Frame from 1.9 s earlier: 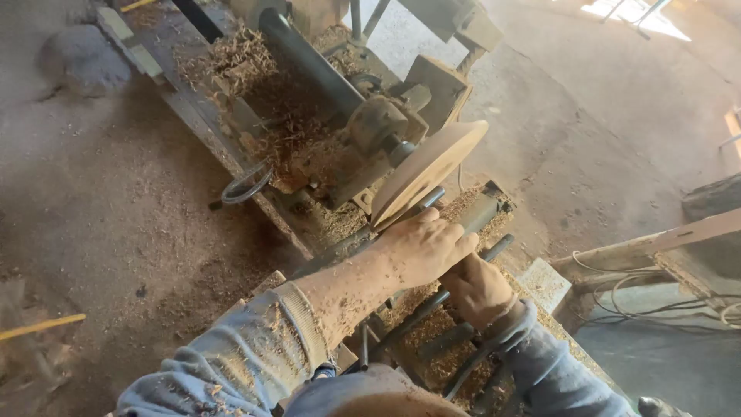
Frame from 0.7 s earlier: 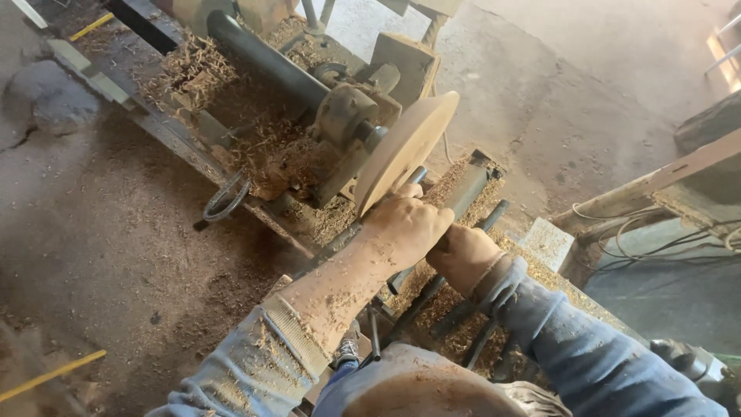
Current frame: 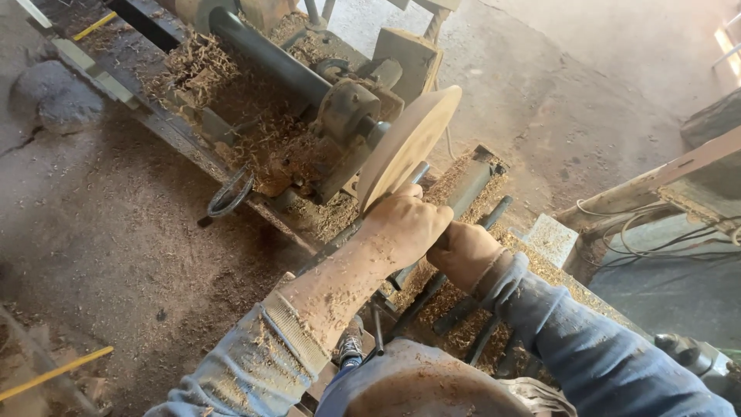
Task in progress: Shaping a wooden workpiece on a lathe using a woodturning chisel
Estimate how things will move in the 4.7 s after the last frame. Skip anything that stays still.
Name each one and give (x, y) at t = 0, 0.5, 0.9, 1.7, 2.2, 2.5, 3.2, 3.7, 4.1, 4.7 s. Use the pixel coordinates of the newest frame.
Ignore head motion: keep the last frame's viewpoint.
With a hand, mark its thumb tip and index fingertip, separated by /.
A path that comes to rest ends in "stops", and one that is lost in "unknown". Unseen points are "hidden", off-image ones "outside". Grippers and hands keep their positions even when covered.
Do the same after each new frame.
left hand: (428, 214)/(436, 225) (423, 217)/(432, 225) (421, 221)/(430, 226) (418, 225)/(427, 233) (416, 227)/(423, 234) (427, 223)/(434, 228) (437, 205)/(443, 210) (433, 206)/(442, 210) (432, 210)/(441, 215) (423, 214)/(452, 200)
right hand: (431, 252)/(434, 256) (429, 255)/(434, 258) (423, 260)/(430, 263) (423, 263)/(428, 265) (419, 266)/(426, 267) (427, 263)/(428, 269) (432, 249)/(433, 255) (432, 249)/(433, 253) (429, 252)/(430, 256) (425, 254)/(427, 257)

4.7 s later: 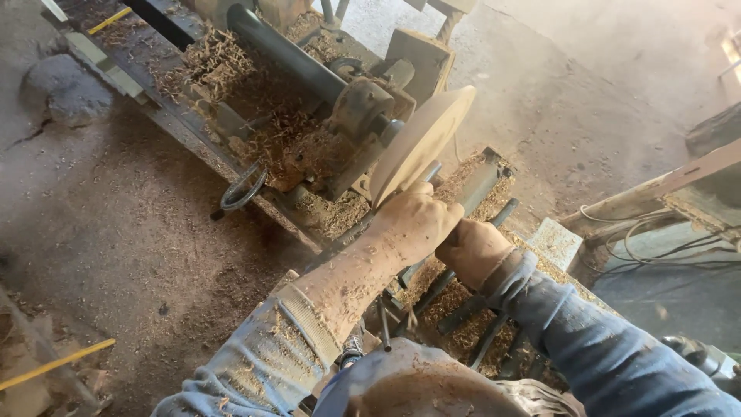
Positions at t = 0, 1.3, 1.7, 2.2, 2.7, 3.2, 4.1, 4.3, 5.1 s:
left hand: (436, 212)/(465, 199) (434, 218)/(450, 214) (431, 218)/(451, 214) (431, 218)/(444, 222) (432, 216)/(445, 221) (446, 209)/(453, 215) (450, 207)/(449, 211) (443, 205)/(448, 210) (437, 216)/(447, 215)

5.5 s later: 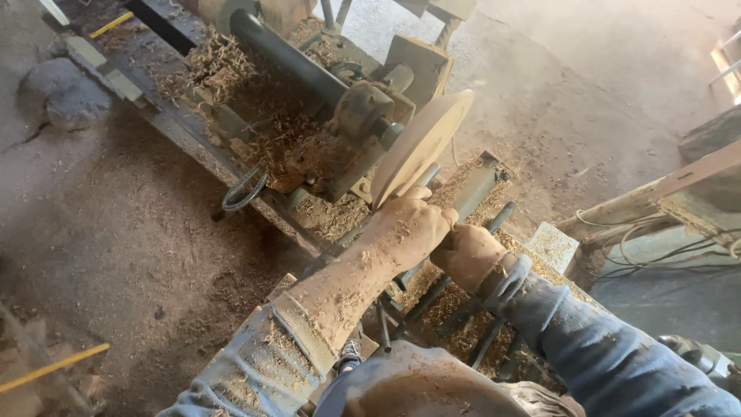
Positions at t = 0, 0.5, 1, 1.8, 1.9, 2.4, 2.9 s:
woodturning chisel: (445, 241) (444, 242) (446, 242) (448, 233) (449, 232) (449, 228) (454, 224)
left hand: (435, 218)/(442, 213) (435, 224)/(446, 216) (439, 220)/(439, 219) (437, 215)/(444, 217) (436, 216)/(443, 218) (439, 212)/(453, 208) (449, 206)/(458, 203)

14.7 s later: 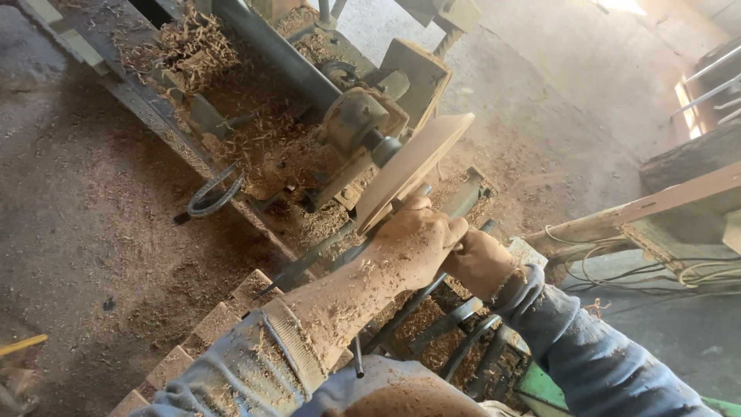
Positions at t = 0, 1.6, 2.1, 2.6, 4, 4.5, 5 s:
woodturning chisel: (455, 247) (445, 255) (444, 257) (443, 259) (439, 260) (440, 255) (454, 245)
left hand: (436, 247)/(458, 239) (430, 249)/(437, 235) (422, 263)/(446, 246) (421, 252)/(440, 239) (404, 233)/(413, 228) (412, 267)/(438, 247) (436, 246)/(451, 236)
right hand: (426, 250)/(421, 253) (419, 258)/(415, 260) (417, 261)/(414, 265) (413, 261)/(410, 265) (415, 260)/(412, 263) (415, 253)/(412, 257) (426, 242)/(422, 248)

